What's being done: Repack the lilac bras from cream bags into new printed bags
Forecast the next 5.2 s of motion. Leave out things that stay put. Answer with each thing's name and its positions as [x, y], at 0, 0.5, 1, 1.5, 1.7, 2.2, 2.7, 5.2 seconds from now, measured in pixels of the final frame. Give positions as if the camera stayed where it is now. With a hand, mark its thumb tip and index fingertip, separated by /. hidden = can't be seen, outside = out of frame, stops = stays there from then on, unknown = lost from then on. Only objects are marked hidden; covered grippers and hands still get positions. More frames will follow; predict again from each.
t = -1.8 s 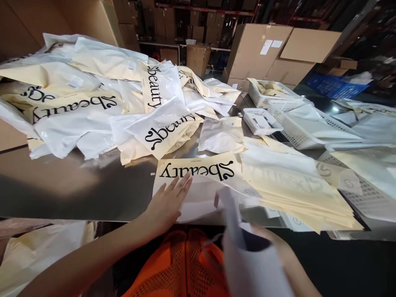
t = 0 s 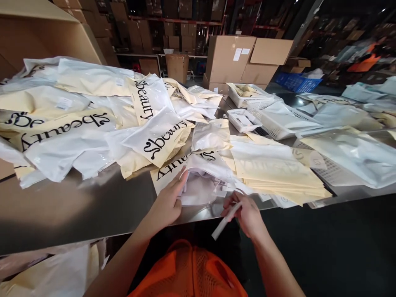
printed Sbeauty zip bag: [197, 175] [192, 178] [196, 181] [189, 185] [186, 184] [186, 187] [190, 199] [320, 112]
lilac bra: [199, 186] hidden hidden hidden hidden [170, 201] hidden hidden
left hand: [173, 198]/[188, 169] [174, 213]/[190, 191] [175, 221]/[192, 212] [156, 215]/[152, 223] [153, 218]/[151, 224] [219, 205]/[218, 231] [133, 220]/[131, 239] unknown

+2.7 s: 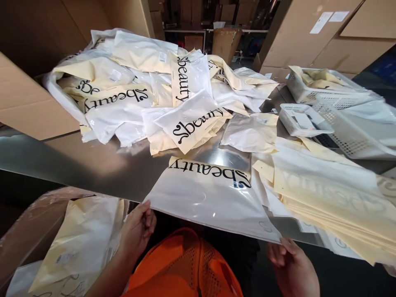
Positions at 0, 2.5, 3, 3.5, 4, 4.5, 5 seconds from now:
printed Sbeauty zip bag: [209, 196] outside outside stops
cream bag with handwriting: [249, 133] [249, 133] [248, 135] [250, 133] [247, 165] [211, 187] [219, 193]
right hand: [282, 238]/[288, 252] outside [258, 128]/[262, 118] [233, 146]/[233, 129] [267, 178]/[251, 171] [267, 218]/[262, 230] [280, 235]/[281, 254]

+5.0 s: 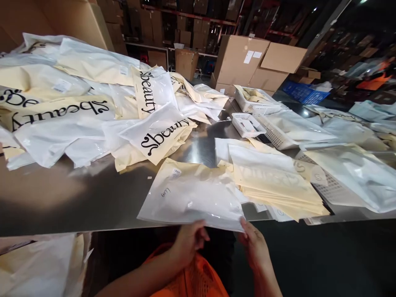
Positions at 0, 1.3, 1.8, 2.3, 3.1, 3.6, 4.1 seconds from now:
cream bag with handwriting: [193, 196] [204, 196] [203, 191] [186, 189] hidden hidden outside
left hand: [204, 219]/[201, 236] [196, 203]/[193, 207] [161, 177]/[159, 181] [144, 178]/[152, 174] unknown
right hand: [241, 217]/[244, 234] [197, 212]/[190, 196] [198, 216]/[197, 202] [196, 196]/[195, 197] [200, 180]/[195, 178] [189, 190]/[185, 181] [164, 203]/[147, 196]

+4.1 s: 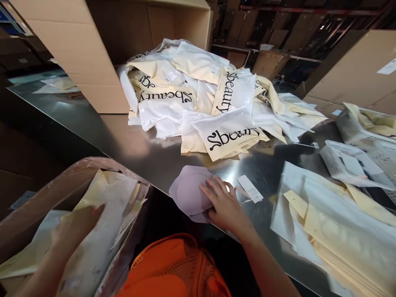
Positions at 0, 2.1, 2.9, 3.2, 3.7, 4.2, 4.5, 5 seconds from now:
lilac bra: [195, 194] [228, 189] [218, 185] [218, 184] [217, 184] stops
right hand: [214, 201]/[202, 186] [281, 190]/[274, 179] [284, 228]/[288, 220] [265, 216]/[266, 207] [246, 211]/[246, 213] [239, 204]/[238, 210] [239, 211]/[238, 217] [260, 227]/[264, 247]

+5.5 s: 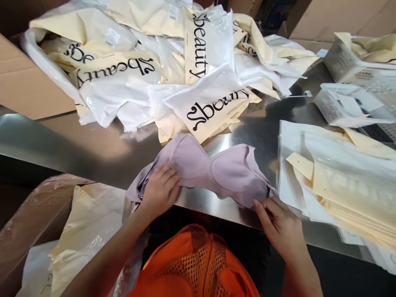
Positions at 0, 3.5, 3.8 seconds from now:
lilac bra: [209, 172] [218, 202] [226, 199]
left hand: [178, 184]/[183, 179] [110, 163]/[107, 173] [223, 209]/[211, 206]
right hand: [255, 203]/[259, 214] outside [339, 209]/[320, 182]

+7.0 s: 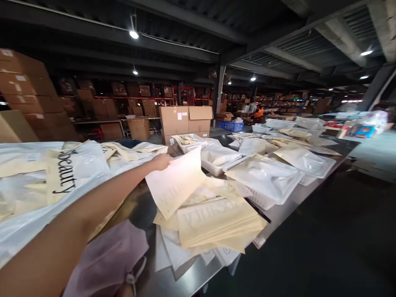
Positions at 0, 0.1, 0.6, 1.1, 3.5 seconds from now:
lilac bra: [108, 260] [109, 268] outside outside hidden
printed Sbeauty zip bag: [176, 181] [158, 170] [123, 252] [112, 268] [128, 261]
left hand: [175, 165]/[173, 164] [161, 159]/[160, 162] outside outside outside

